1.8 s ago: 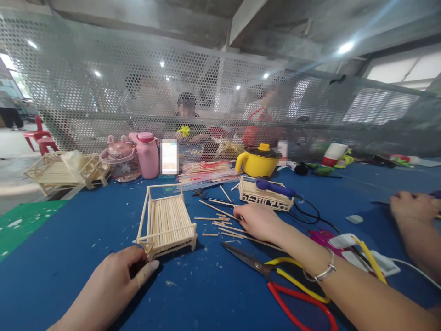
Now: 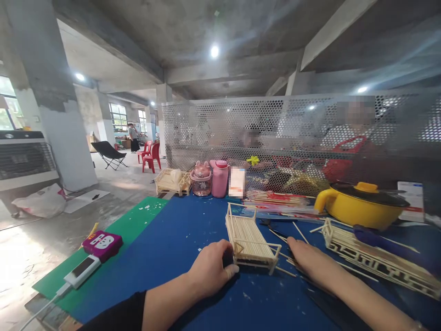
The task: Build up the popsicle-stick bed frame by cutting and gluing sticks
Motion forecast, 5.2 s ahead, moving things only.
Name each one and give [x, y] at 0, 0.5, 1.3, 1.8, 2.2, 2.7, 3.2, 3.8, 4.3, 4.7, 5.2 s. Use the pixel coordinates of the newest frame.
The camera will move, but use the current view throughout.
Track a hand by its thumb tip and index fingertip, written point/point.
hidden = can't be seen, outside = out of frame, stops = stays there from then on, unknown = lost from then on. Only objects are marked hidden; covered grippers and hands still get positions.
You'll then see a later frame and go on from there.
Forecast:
short wooden stick: hidden [332, 270] [247, 252] [245, 252] [245, 251] [245, 250] [245, 251] [244, 251] [255, 273] [278, 266] [247, 281]
left hand: [235, 270]/[234, 255] [223, 247]/[220, 239] [234, 248]/[237, 246] [237, 254]/[238, 249] [238, 255]/[237, 248] [238, 255]/[237, 249] [238, 255]/[237, 249] [238, 256]/[237, 249] [236, 271]/[228, 272] [238, 270]/[235, 274] [248, 291]/[237, 291]
right hand: [294, 254]/[287, 250] [332, 268]/[320, 271] [253, 254]/[248, 256] [252, 255]/[247, 254] [252, 253]/[248, 253] [252, 253]/[248, 252] [252, 254]/[247, 254] [251, 254]/[247, 254] [266, 273]/[263, 280] [287, 262]/[287, 271] [256, 279]/[253, 284]

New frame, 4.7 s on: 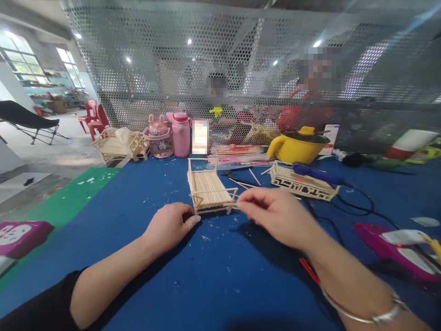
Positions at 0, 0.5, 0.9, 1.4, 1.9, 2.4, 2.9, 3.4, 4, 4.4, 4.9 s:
blue hot glue gun: [317, 174] [317, 174] [317, 174] [317, 174] [317, 174] [317, 174] [317, 174] [317, 174] [317, 174] [317, 174] [315, 165]
short wooden stick: [232, 205] [205, 225] [206, 232] [206, 229] [205, 203] [205, 202] [204, 201] [206, 202] [203, 221] [207, 234] [207, 234]
left hand: [197, 217]/[195, 221] [204, 233]/[195, 236] [204, 234]/[200, 245] [205, 232]/[197, 244] [202, 212]/[193, 195] [202, 205]/[202, 201] [202, 203]/[202, 202] [203, 204]/[202, 202] [195, 222]/[191, 212] [197, 235]/[194, 236] [199, 218]/[192, 224]
right hand: [240, 200]/[240, 207] [213, 221]/[210, 226] [212, 229]/[212, 236] [212, 226]/[212, 233] [211, 202]/[208, 205] [210, 200]/[205, 203] [210, 201]/[205, 201] [210, 200]/[206, 202] [213, 218]/[211, 225] [246, 216]/[241, 215] [300, 165]/[306, 163]

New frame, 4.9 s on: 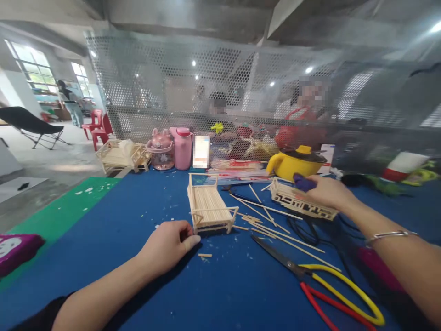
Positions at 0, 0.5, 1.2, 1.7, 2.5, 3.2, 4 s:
blue hot glue gun: [311, 186] [297, 198] [255, 235] [254, 235] [251, 234] [252, 238] [253, 231]
left hand: [196, 238]/[189, 244] [196, 230]/[199, 233] [200, 230]/[201, 235] stops

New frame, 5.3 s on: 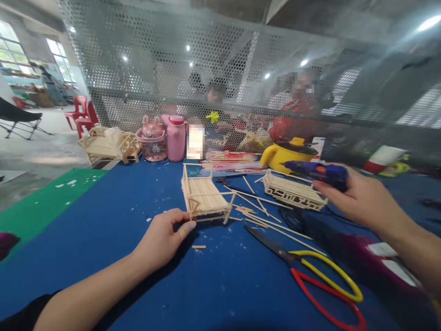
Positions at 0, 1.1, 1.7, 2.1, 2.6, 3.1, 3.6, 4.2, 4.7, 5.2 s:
blue hot glue gun: [318, 172] [299, 181] stops
short wooden stick: [199, 247] [195, 246] [195, 230] [197, 213] [197, 212] [197, 212] [198, 212] [197, 210] hidden hidden
left hand: [194, 222]/[197, 225] [189, 224]/[192, 225] [186, 224]/[186, 225] [186, 221]/[188, 211] [188, 220]/[188, 213] [188, 220]/[189, 212] [192, 215]/[190, 208] [193, 212]/[189, 208] [188, 217]/[186, 200] [175, 180]/[171, 188]
right hand: [316, 185]/[317, 175] [205, 256]/[199, 252] [202, 231]/[203, 236] [206, 214]/[202, 213] [205, 210]/[203, 210] [206, 213]/[203, 206] [202, 213]/[200, 206] [203, 210]/[199, 210] [209, 213]/[206, 211] [228, 203]/[230, 211]

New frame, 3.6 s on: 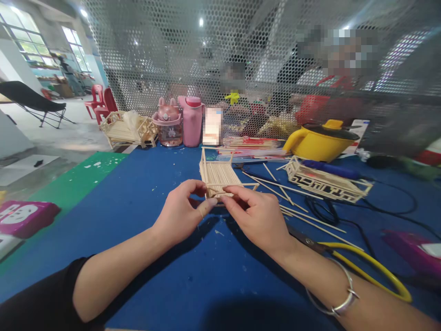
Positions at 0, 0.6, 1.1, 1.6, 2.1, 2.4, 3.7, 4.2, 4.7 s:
wooden stick bed frame with plain rails: [220, 178] [221, 177] [225, 176] [232, 181] [232, 181] [231, 181] [226, 180] stops
left hand: [214, 198]/[210, 191] [215, 195]/[210, 192] [210, 200]/[207, 183] [194, 163]/[190, 171] [196, 175]/[193, 170] [201, 209]/[206, 199] [213, 205]/[209, 201] [214, 207]/[216, 191] [213, 206]/[216, 191]
right hand: [225, 196]/[221, 190] [226, 194]/[221, 193] [233, 196]/[229, 195] [257, 187]/[257, 195] [261, 190]/[255, 184] [262, 195]/[253, 182] [255, 194]/[249, 173] unknown

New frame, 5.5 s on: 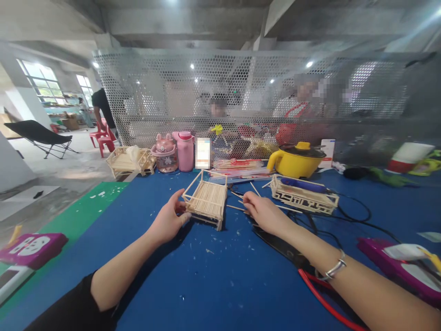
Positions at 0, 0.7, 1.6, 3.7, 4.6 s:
scissors with red and yellow handles: [298, 258] [298, 258] [298, 258] [336, 290] [305, 252]
short wooden stick: [245, 206] [260, 271] [247, 259] [259, 274] [259, 274]
right hand: [246, 203]/[242, 205] [332, 273]/[321, 262] [248, 257]/[250, 264] [370, 319]/[336, 281] [310, 263]/[292, 243]

